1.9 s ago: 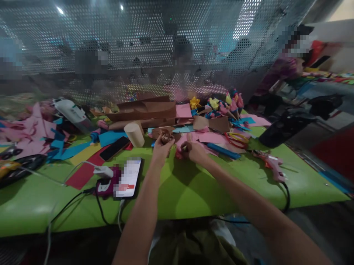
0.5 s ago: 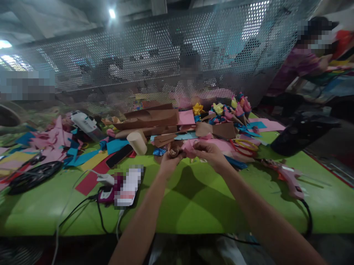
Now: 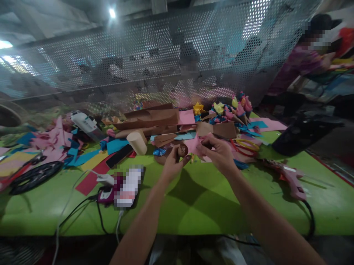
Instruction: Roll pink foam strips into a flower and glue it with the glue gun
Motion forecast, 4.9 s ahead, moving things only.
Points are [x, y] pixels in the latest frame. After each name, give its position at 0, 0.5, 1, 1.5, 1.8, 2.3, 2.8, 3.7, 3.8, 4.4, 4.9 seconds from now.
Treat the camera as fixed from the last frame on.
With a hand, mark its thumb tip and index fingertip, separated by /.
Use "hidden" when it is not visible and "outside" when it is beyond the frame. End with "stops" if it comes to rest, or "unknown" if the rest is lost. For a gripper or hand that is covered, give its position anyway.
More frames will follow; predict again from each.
pink foam strip flower: [200, 146] [193, 148] [192, 148] [191, 148] [191, 148] [190, 149] stops
brown rolled cone: [182, 151] [184, 153] [185, 153] [187, 156] [188, 157] [186, 157] hidden hidden hidden hidden hidden
left hand: [191, 156]/[185, 149] [190, 158]/[188, 150] [189, 158]/[188, 150] [192, 160]/[190, 153] [193, 160]/[191, 158] [192, 161]/[191, 153] [194, 160]/[191, 153] [195, 161]/[189, 159] [195, 160]/[189, 158] [194, 162]/[191, 151] [193, 160]/[191, 151]
right hand: [196, 145]/[201, 151] [192, 148]/[198, 154] [193, 150]/[196, 155] [191, 151]/[194, 156] [191, 151]/[192, 157] [192, 154]/[190, 157] [191, 156]/[192, 160] [190, 155]/[190, 158] [191, 155]/[190, 158] [188, 156]/[189, 160] [193, 157]/[187, 160]

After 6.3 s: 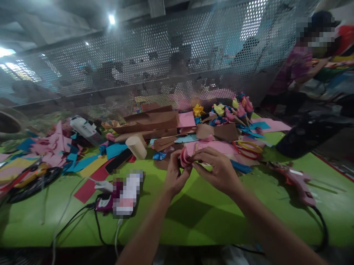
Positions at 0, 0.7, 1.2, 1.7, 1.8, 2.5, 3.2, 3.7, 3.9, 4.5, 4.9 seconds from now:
pink foam strip flower: [185, 157] [185, 158] [185, 160] [184, 161] [185, 161] [184, 162] [178, 161] [180, 156] [183, 156] [188, 157] [188, 157]

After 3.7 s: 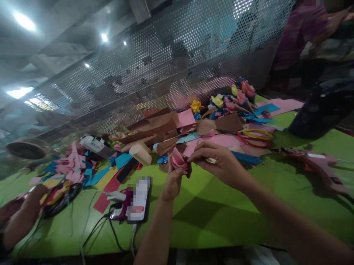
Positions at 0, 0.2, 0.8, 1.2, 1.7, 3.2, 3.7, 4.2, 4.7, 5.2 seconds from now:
pink foam strip flower: [178, 159] [181, 158] [187, 159] [186, 159] [187, 160] [189, 160] [189, 161] [189, 161] [189, 159] [191, 158]
brown rolled cone: [188, 170] [188, 171] [190, 175] [189, 176] [188, 177] [189, 177] [189, 178] [189, 176] [189, 174] [186, 163]
left hand: [183, 168]/[180, 160] [185, 169]/[180, 157] [190, 172]/[185, 161] [187, 168]/[186, 160] [187, 166]/[187, 160] [190, 166]/[189, 160] [191, 167]/[190, 161] [190, 169]/[189, 162] [190, 168]/[188, 159] [195, 167]/[191, 157]
right hand: [195, 157]/[189, 163] [192, 161]/[186, 165] [192, 165]/[189, 169] [193, 165]/[191, 171] [194, 166]/[192, 171] [197, 170]/[193, 173] [194, 168]/[194, 174] [194, 168]/[194, 173] [194, 167]/[194, 167] [191, 164]/[189, 168]

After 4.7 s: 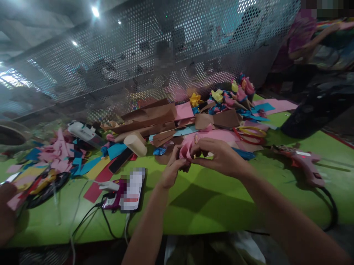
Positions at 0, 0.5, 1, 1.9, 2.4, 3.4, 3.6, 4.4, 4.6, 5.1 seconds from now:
brown rolled cone: [186, 166] [183, 156] [183, 156] [188, 161] [188, 162] [186, 164] stops

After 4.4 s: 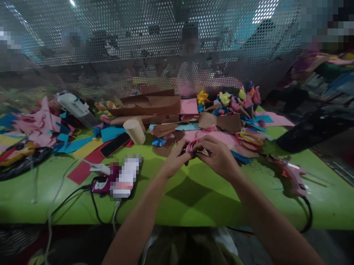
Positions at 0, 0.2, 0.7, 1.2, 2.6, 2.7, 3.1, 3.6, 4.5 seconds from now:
right hand: [195, 151]/[191, 153] [195, 152]/[191, 153] [196, 152]/[193, 155] [196, 155]/[191, 157] [193, 154]/[193, 156] [193, 154]/[193, 157] [194, 155]/[192, 158] [194, 155]/[197, 149] [191, 156]/[189, 156]

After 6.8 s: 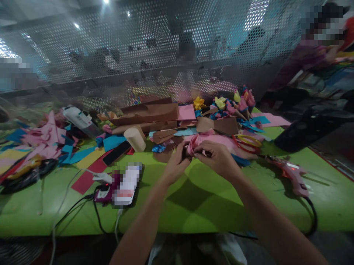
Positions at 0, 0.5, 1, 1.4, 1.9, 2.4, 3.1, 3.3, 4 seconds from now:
brown rolled cone: [185, 152] [186, 157] [183, 152] [183, 154] [184, 160] stops
left hand: [192, 158]/[191, 143] [196, 160]/[194, 148] [192, 155]/[188, 150] [188, 156]/[188, 151] [188, 156]/[188, 152] [187, 158]/[188, 153] [186, 158]/[187, 152] stops

